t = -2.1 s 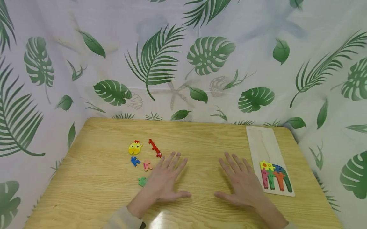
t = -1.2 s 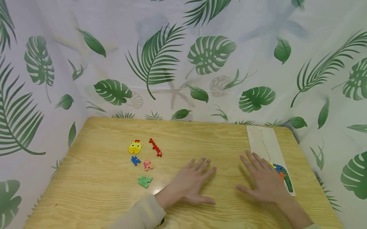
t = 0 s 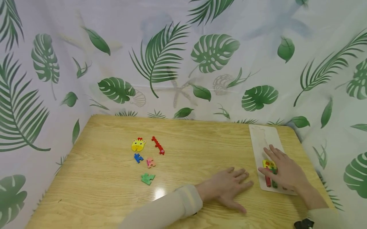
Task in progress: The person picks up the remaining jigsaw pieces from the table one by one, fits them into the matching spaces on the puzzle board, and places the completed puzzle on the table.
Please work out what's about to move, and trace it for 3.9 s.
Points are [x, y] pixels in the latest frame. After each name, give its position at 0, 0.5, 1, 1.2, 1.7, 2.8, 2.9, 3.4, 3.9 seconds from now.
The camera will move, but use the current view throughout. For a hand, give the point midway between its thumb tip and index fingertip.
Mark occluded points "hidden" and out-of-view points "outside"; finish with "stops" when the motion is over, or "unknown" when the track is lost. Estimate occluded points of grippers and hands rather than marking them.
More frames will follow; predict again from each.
wooden giraffe puzzle board: [272, 156] [272, 156] [272, 156] [272, 156] [272, 156] [263, 158] [263, 158] [259, 158] [253, 159]
left hand: [251, 189] [258, 191] [258, 191] [259, 191] [260, 191] [250, 192] [249, 192] [245, 193] [240, 195]

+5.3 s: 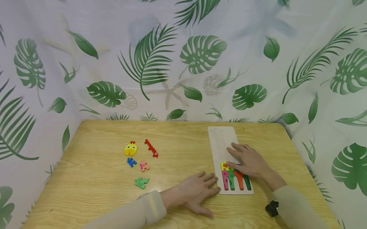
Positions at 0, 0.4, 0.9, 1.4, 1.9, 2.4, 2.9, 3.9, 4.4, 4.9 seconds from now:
wooden giraffe puzzle board: [228, 157] [224, 157] [218, 157] [213, 157] [208, 157] [207, 158] [207, 157] [206, 158] [203, 159] [199, 160]
left hand: [220, 195] [216, 194] [211, 193] [206, 193] [200, 194] [200, 188] [201, 176] [201, 176] [198, 177] unknown
right hand: [229, 152] [225, 152] [220, 151] unknown

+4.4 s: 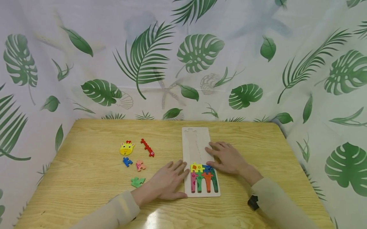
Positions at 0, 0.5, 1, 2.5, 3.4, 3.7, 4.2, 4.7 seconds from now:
wooden giraffe puzzle board: [200, 158] [196, 159] [193, 159] hidden [191, 160] stops

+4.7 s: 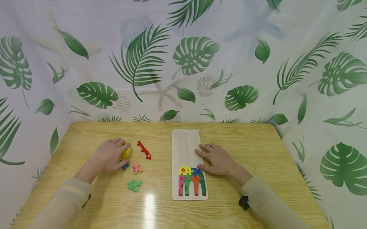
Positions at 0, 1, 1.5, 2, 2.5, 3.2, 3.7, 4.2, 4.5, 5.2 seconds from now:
left hand: [141, 149] [138, 148] [138, 147] [138, 147] [137, 144] [136, 145] [136, 145] [135, 144] [136, 144] [138, 142]

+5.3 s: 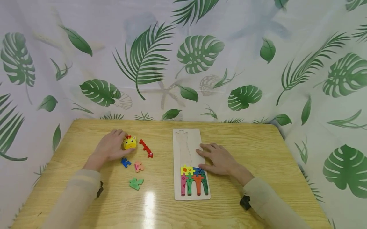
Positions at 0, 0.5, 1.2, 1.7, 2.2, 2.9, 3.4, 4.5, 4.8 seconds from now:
yellow giraffe head piece: [130, 142] [136, 140] [145, 139] [151, 138] [157, 138] [166, 137] [169, 138] [178, 138] [180, 137]
left hand: [141, 140] [147, 137] [154, 136] [160, 136] [166, 135] [174, 134] [177, 135] [185, 134] [187, 134]

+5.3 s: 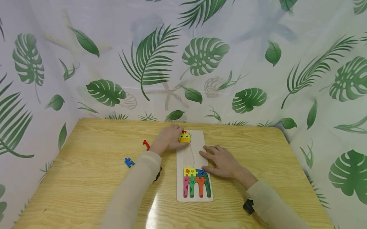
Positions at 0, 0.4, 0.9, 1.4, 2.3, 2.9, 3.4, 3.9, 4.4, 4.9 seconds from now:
left hand: [191, 134] [192, 134] [192, 135] [192, 136] [193, 134] [190, 139] [188, 141] [186, 142] [181, 143] [178, 144]

